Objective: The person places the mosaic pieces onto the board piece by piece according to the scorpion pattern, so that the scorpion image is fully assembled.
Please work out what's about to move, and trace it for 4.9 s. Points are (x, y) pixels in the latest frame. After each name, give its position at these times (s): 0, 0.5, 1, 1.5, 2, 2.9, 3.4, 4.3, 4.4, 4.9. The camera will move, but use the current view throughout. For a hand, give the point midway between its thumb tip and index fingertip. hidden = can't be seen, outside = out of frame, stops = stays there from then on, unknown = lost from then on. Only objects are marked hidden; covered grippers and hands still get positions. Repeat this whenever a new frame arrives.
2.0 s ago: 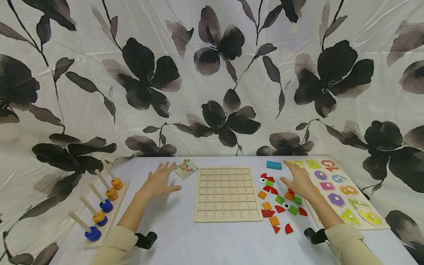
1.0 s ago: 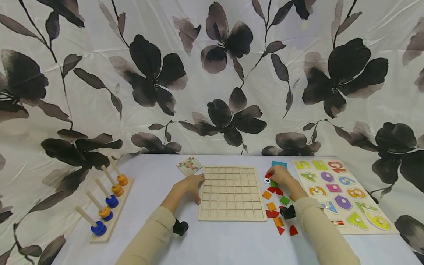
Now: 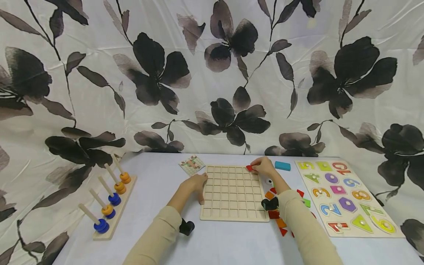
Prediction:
red quarter-circle mosaic piece: hidden hidden hidden hidden hidden (279, 180) (282, 178) (255, 174) stops
right hand: (245, 166) (242, 167) (240, 165) (241, 167) (248, 166) (272, 181) (273, 180) (249, 171) (248, 171) (247, 174)

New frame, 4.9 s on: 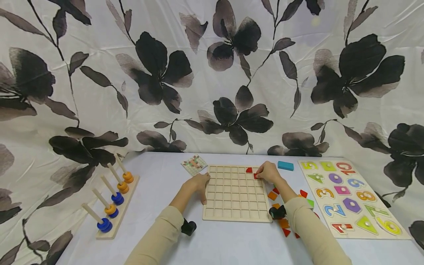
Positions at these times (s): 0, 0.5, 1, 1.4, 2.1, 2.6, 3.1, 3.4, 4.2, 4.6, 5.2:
green square mosaic piece: (278, 185) (278, 185) (278, 185) (278, 185) (276, 181) (253, 175) (249, 175) stops
right hand: (249, 174) (260, 171) (277, 183) (272, 185) (270, 181) (248, 172) (244, 172) (244, 173) (249, 175) (273, 180) (275, 192)

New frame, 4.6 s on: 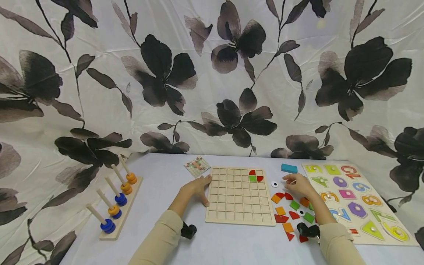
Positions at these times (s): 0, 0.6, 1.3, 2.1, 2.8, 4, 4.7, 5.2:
red quarter-circle mosaic piece: (289, 197) (288, 196) (287, 194) (280, 184) (249, 175) (245, 178) stops
right hand: (276, 182) (279, 195) (277, 196) (272, 183) (242, 172) (242, 174) (280, 188) (278, 195)

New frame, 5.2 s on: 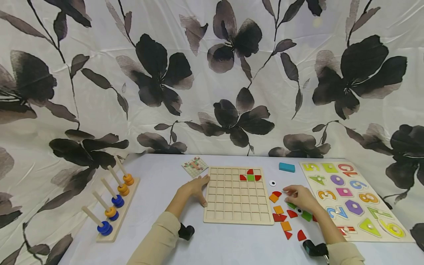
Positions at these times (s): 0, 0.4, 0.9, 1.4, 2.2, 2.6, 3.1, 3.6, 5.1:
orange square mosaic piece: (274, 198) (274, 198) (273, 198) (274, 198) (273, 196) (250, 179) (235, 176) stops
right hand: (276, 194) (268, 196) (264, 200) (269, 201) (266, 194) (245, 176) (229, 172) (228, 176) (290, 191)

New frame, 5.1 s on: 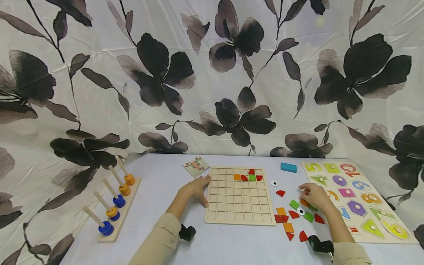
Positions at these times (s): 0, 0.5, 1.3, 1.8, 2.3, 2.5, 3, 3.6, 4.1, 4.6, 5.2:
red quarter-circle mosaic piece: (281, 193) (281, 193) (281, 193) (281, 193) (279, 193) (279, 193) (260, 175) (236, 168) (231, 170) (229, 172) (229, 177)
right hand: (291, 192) (293, 197) (294, 200) (282, 191) (270, 192) (270, 194) (249, 177) (228, 167) (224, 168) (223, 170) (223, 174)

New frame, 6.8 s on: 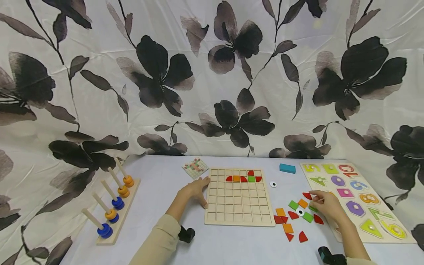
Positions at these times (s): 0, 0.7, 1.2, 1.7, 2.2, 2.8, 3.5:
green square mosaic piece: (293, 205) (294, 206) (292, 205) (279, 189) (236, 177) (222, 176) (221, 178)
right hand: (301, 198) (286, 205) (282, 204) (270, 190) (229, 177) (215, 176) (214, 176)

